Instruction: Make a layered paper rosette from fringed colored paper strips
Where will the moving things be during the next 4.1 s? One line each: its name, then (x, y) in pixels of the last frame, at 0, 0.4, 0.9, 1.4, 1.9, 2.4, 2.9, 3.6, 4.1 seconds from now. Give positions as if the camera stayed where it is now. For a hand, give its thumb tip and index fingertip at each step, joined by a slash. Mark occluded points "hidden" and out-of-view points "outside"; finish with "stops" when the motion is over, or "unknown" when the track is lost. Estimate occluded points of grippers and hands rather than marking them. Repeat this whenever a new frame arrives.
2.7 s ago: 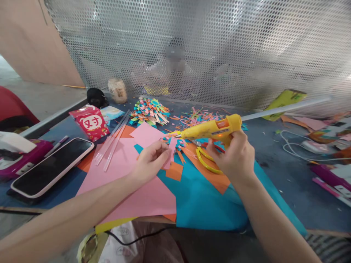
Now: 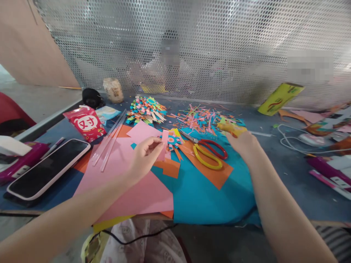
yellow hot glue gun: (220, 134) (229, 140) stops
small pink paper strip: (164, 144) (167, 147) (164, 144) (159, 140) (158, 140) (158, 140) (159, 142) (164, 142) (165, 149)
layered paper rosette with ribbon tails: (173, 142) (173, 142) (173, 142) (166, 143) (165, 145) (174, 149) (194, 128) (178, 134) (180, 135)
left hand: (166, 144)/(163, 148) (172, 147)/(166, 148) (166, 143)/(164, 144) (162, 138)/(159, 141) (161, 138)/(158, 141) (160, 136)/(158, 140) (161, 137)/(161, 140) (167, 146)/(169, 145) (168, 147)/(168, 145)

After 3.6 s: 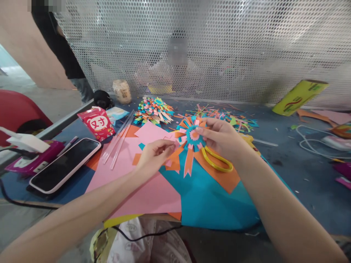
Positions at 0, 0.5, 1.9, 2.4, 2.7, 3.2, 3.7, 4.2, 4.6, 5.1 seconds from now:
small pink paper strip: (172, 142) (173, 149) (178, 164) (178, 165) (177, 165) (179, 162) stops
layered paper rosette with ribbon tails: (192, 134) (194, 135) (186, 139) (188, 139) (189, 138) stops
left hand: (175, 147)/(176, 146) (176, 148)/(176, 146) (180, 155)/(176, 162) (182, 157)/(181, 158) (182, 157)/(180, 153) (180, 162)/(181, 141) (182, 159)/(178, 144) (182, 158)/(179, 147) stops
right hand: (193, 129)/(194, 124) (200, 129)/(202, 122) (187, 133)/(191, 126) (189, 134)/(193, 126) (189, 132)/(194, 125) (190, 129)/(197, 124) (192, 129)/(197, 122) (192, 129)/(198, 122) (196, 127)/(199, 122) (191, 130)/(197, 123)

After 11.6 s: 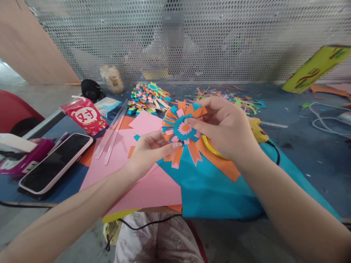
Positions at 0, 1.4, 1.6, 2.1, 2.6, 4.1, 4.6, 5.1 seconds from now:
small pink paper strip: (176, 159) hidden hidden hidden (172, 154) (168, 156) (169, 146) (168, 146)
layered paper rosette with ribbon tails: (185, 128) (192, 161) (190, 157) (186, 153) (179, 127) (181, 125) (188, 117) (188, 117)
left hand: (187, 146)/(176, 143) (158, 151)/(171, 152) (163, 150)/(172, 151) (164, 147)/(173, 147) (177, 140)/(175, 133) (179, 151)/(174, 133) (178, 148)/(171, 129) (177, 138)/(168, 123)
right hand: (183, 121)/(191, 113) (219, 163)/(201, 184) (222, 166)/(200, 183) (207, 151)/(197, 165) (178, 132)/(182, 114) unknown

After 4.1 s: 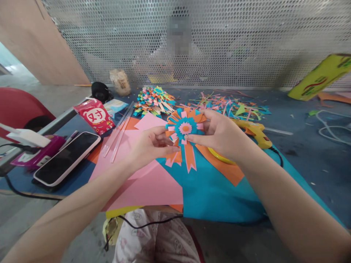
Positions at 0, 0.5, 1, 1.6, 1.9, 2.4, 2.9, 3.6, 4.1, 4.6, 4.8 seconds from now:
small pink paper strip: (172, 157) (173, 147) (172, 147) (173, 148) (173, 148) (172, 138) (175, 131) (174, 132) (175, 135) (174, 147) (173, 147)
layered paper rosette with ribbon tails: (185, 128) (192, 120) (192, 121) (192, 121) (191, 121) (193, 119) (199, 114) (197, 116) (195, 118) (192, 120) (192, 121)
left hand: (182, 152)/(178, 135) (181, 150)/(175, 131) (180, 140)/(172, 126) (180, 140)/(175, 126) (181, 142)/(173, 126) (180, 145)/(172, 129) (182, 148)/(176, 131) (179, 141)/(175, 127) (182, 144)/(176, 127) (184, 140)/(176, 123) (183, 142)/(175, 123)

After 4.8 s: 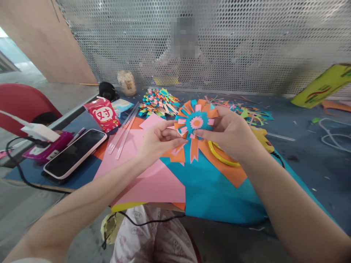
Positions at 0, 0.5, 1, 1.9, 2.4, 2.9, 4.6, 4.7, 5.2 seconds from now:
yellow hot glue gun: (259, 136) (259, 136) (259, 136) (259, 136) (259, 136) (259, 136) (273, 108) (263, 103) (203, 145)
small pink paper strip: (178, 147) (177, 146) (180, 134) (180, 131) (182, 133) (182, 134) (183, 172) stops
layered paper rosette with ribbon tails: (197, 123) (198, 122) (203, 117) (208, 113) (205, 115) (203, 117) (185, 148) (185, 148) (179, 148)
left hand: (188, 142)/(180, 124) (188, 142)/(181, 125) (189, 143)/(182, 127) (185, 142)/(181, 129) (186, 146)/(183, 127) (184, 141)/(182, 130) (182, 170)/(196, 166) (184, 165)/(195, 160) (180, 142)/(176, 133)
right hand: (192, 134)/(200, 116) (192, 134)/(202, 117) (198, 128)/(208, 112) (202, 121)/(209, 108) (199, 124)/(208, 113) (199, 127)/(207, 115) (267, 114)/(275, 118) (262, 116)/(272, 114) (210, 153)/(213, 147)

